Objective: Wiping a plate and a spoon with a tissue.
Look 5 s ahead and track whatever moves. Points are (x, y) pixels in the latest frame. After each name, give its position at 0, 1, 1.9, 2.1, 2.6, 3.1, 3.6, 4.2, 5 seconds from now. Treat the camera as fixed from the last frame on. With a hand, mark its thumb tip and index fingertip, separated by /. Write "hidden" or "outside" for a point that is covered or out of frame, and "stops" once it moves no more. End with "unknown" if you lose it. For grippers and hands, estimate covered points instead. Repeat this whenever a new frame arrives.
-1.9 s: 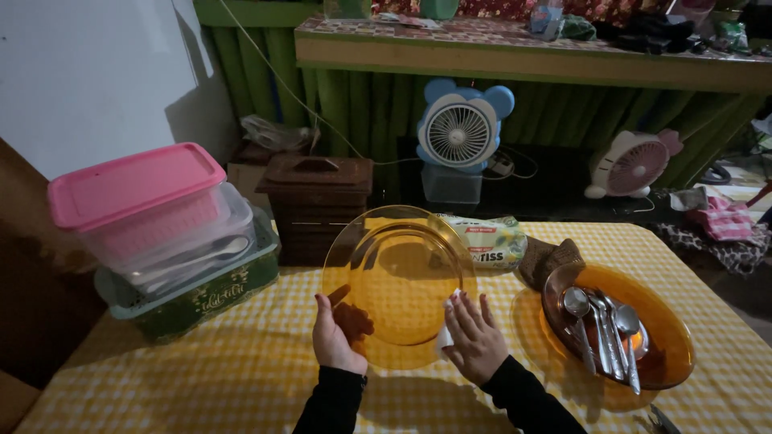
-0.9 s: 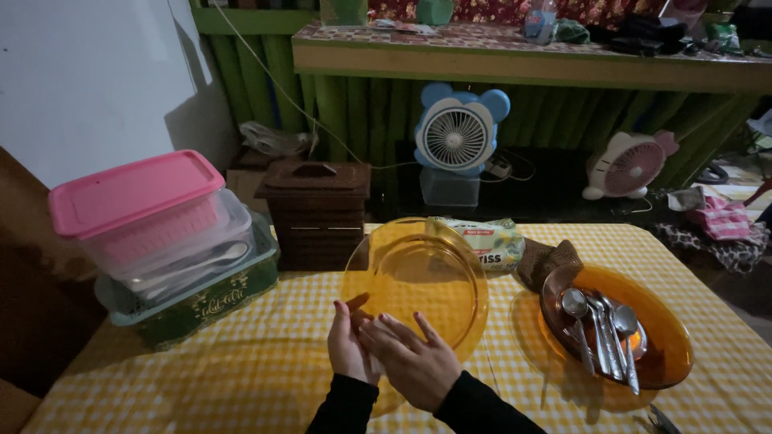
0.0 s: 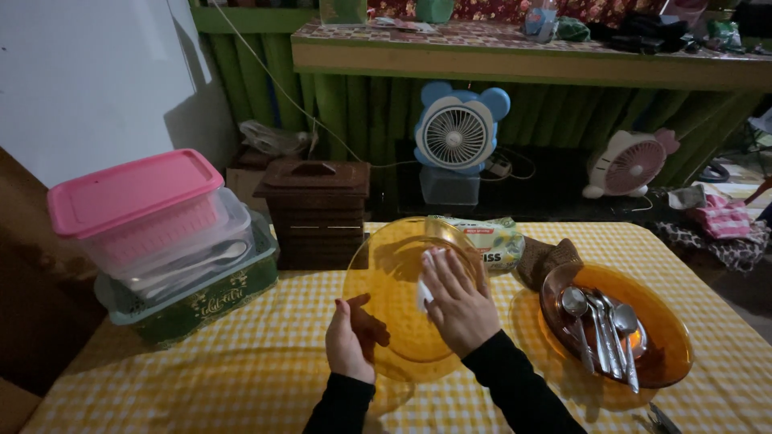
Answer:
amber glass plate: (417, 299) (426, 301) (432, 304) (426, 303) (407, 291) (392, 286) (399, 290) (419, 299) (407, 292)
crumpled white tissue: (426, 289) (378, 340) (432, 259) (458, 251) (473, 280) (445, 325) (403, 349) (380, 335) (439, 293)
left hand: (335, 298)/(367, 299) (360, 306)/(375, 304) (355, 303)/(388, 307) (346, 299)/(381, 304) (322, 298)/(356, 295) (308, 300)/(342, 290) (317, 300)/(353, 289) (340, 305)/(372, 296) (326, 297)/(360, 292)
right hand: (426, 300)/(424, 262) (384, 348)/(371, 307) (436, 266)/(430, 228) (464, 258)/(456, 224) (474, 288)/(472, 251) (442, 333)/(447, 291) (404, 368)/(393, 334) (382, 354)/(375, 307) (438, 297)/(443, 257)

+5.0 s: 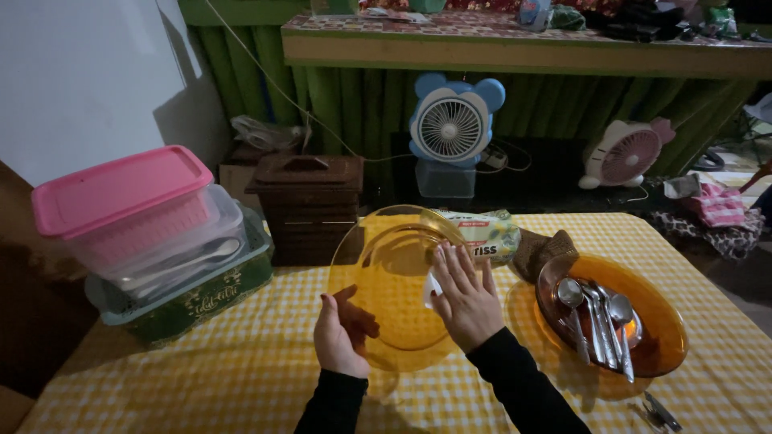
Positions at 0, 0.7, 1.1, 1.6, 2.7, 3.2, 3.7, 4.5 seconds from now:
amber glass plate: (402, 288) (407, 291) (422, 300) (413, 302) (436, 334) (426, 331) (425, 333) (415, 335)
crumpled white tissue: (433, 288) (388, 339) (397, 313) (454, 265) (496, 290) (484, 300) (482, 304) (468, 295)
left hand: (319, 295)/(354, 289) (328, 299)/(361, 293) (354, 303)/(377, 297) (391, 321)/(390, 302) (441, 384)/(450, 373) (419, 380)/(433, 367) (417, 378)/(430, 368) (401, 343)/(403, 320)
right hand: (433, 293)/(437, 252) (385, 352)/(384, 306) (393, 319)/(397, 273) (456, 271)/(459, 232) (494, 294)/(487, 280) (482, 305)/(478, 280) (480, 312)/(478, 285) (463, 300)/(469, 293)

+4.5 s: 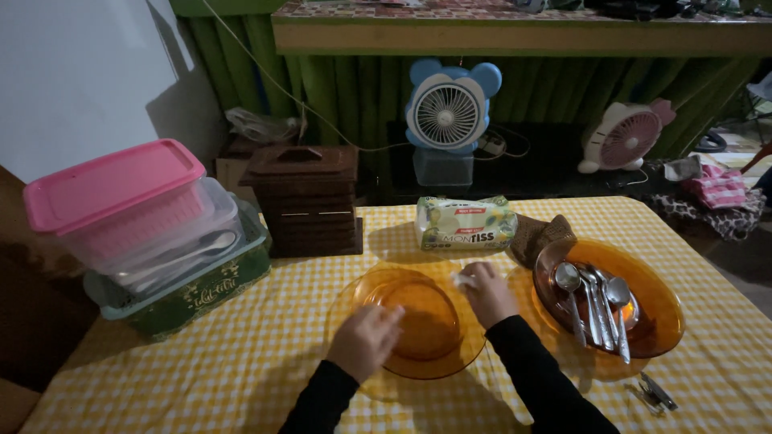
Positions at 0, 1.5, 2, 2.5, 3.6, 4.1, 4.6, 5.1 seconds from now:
crumpled white tissue: (464, 281) (392, 292) (438, 302) (407, 348) (404, 270) (457, 282) (463, 319) (412, 360)
left hand: (397, 329)/(399, 306) (360, 321)/(350, 303) (360, 320)/(349, 301) (360, 319)/(350, 302) (358, 324)/(352, 305) stops
right hand: (459, 286)/(465, 279) (404, 311)/(384, 304) (443, 320)/(442, 312) (420, 366)/(416, 363) (409, 301)/(399, 269) (462, 300)/(456, 288) (463, 329)/(473, 330) (423, 374)/(417, 367)

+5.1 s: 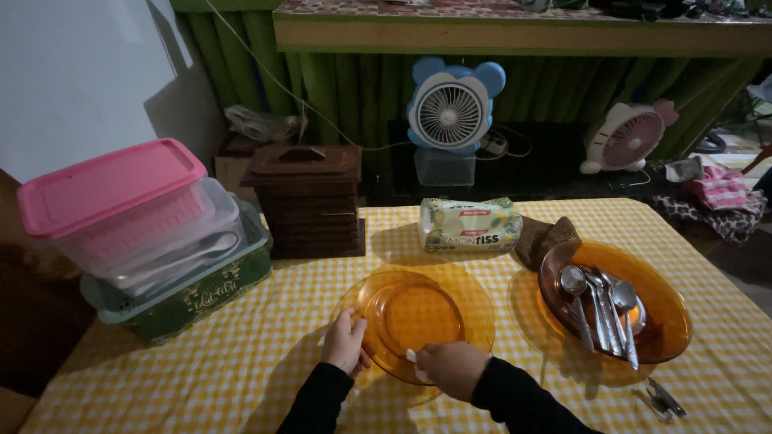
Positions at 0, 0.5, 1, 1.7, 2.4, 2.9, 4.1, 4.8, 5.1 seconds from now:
amber glass plate: (421, 324) (421, 325) (422, 325) (420, 323) (413, 320) (416, 321) (406, 322) (399, 319) (374, 317)
crumpled white tissue: (416, 362) (388, 325) (415, 298) (429, 346) (429, 330) hidden hidden (550, 279) (499, 283)
metal spoon: (581, 310) (581, 310) (581, 310) (581, 310) (581, 310) hidden (584, 293) (556, 293) (507, 295)
left hand: (362, 322)/(356, 312) (366, 325)/(356, 313) (363, 325)/(359, 318) (366, 324)/(364, 318) (359, 320)/(351, 309) (362, 319)/(352, 307) (347, 317)/(341, 311) (340, 316)/(342, 308) (316, 312)/(319, 309)
right hand: (428, 377)/(422, 369) (399, 350)/(383, 333) (426, 314)/(411, 300) (436, 365)/(433, 356) (446, 338)/(436, 336) (540, 271)/(545, 270) (587, 291)/(598, 291) (549, 285)/(559, 277) (499, 288)/(507, 282)

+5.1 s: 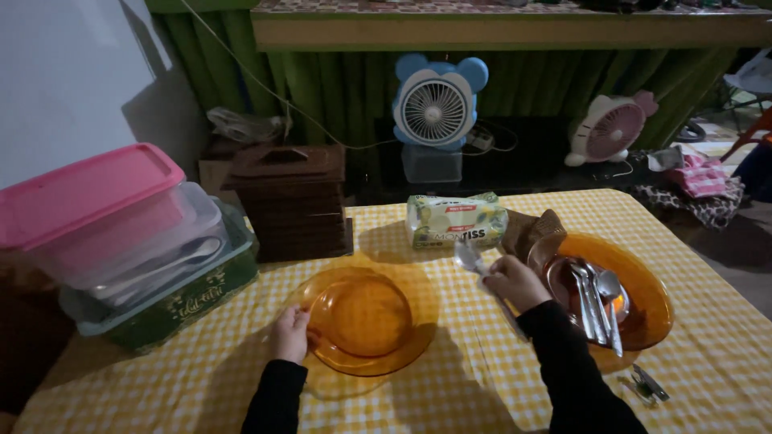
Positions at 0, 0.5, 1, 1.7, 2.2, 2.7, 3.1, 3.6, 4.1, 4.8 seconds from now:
amber glass plate: (364, 316) (327, 311) (314, 309) stops
crumpled white tissue: (485, 277) (430, 291) (413, 298) (401, 303) (408, 307) (407, 285) (408, 291) (420, 284) (408, 294) (427, 280)
metal spoon: (492, 288) (437, 304) (417, 312) (405, 317) (389, 320) (398, 330) (398, 329) (405, 333) (398, 326) (407, 329)
left hand: (305, 313)/(308, 310) (266, 316)/(266, 311) (248, 311)/(250, 324) (394, 319)/(392, 299) (390, 331)/(379, 298) (397, 339)/(404, 311) (398, 341)/(407, 309) (403, 344)/(414, 317) (397, 338)/(407, 308) (406, 335)/(416, 321)
right hand: (485, 282)/(493, 276) (433, 295)/(438, 288) (415, 300)/(421, 296) (407, 307)/(413, 300) (419, 299)/(410, 296) (420, 294)/(420, 287) (408, 308)/(404, 304) (421, 296)/(421, 293) (410, 308)/(405, 304) (436, 288)/(434, 281)

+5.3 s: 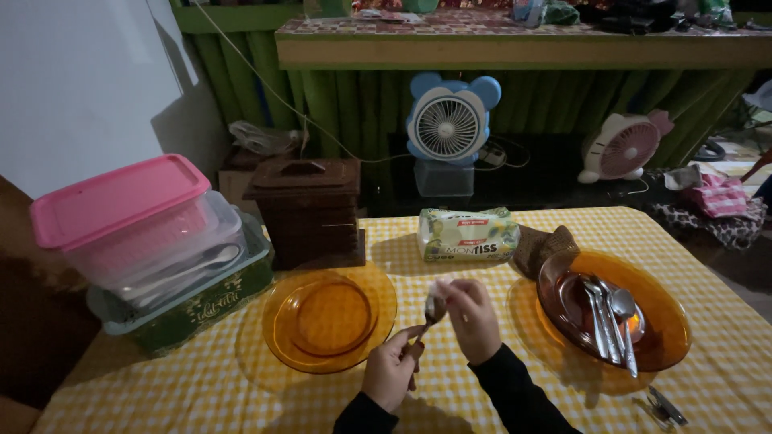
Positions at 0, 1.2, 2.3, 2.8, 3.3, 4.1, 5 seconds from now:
crumpled white tissue: (440, 288) (427, 293) (418, 295) (434, 292) (418, 315) (449, 303) (427, 322)
metal spoon: (417, 341) (410, 338) (408, 337) (412, 343) (402, 326) (444, 317) (432, 303)
left hand: (420, 347)/(427, 332) (412, 343)/(420, 331) (408, 342)/(416, 331) (414, 349)/(424, 336) (400, 340)/(404, 333) (423, 358)/(425, 361) (416, 353)/(424, 352)
right hand: (444, 299)/(438, 283) (430, 314)/(420, 301) (420, 327)/(408, 314) (441, 305)/(433, 290) (434, 314)/(423, 301) (459, 300)/(453, 290) (430, 320)/(425, 319)

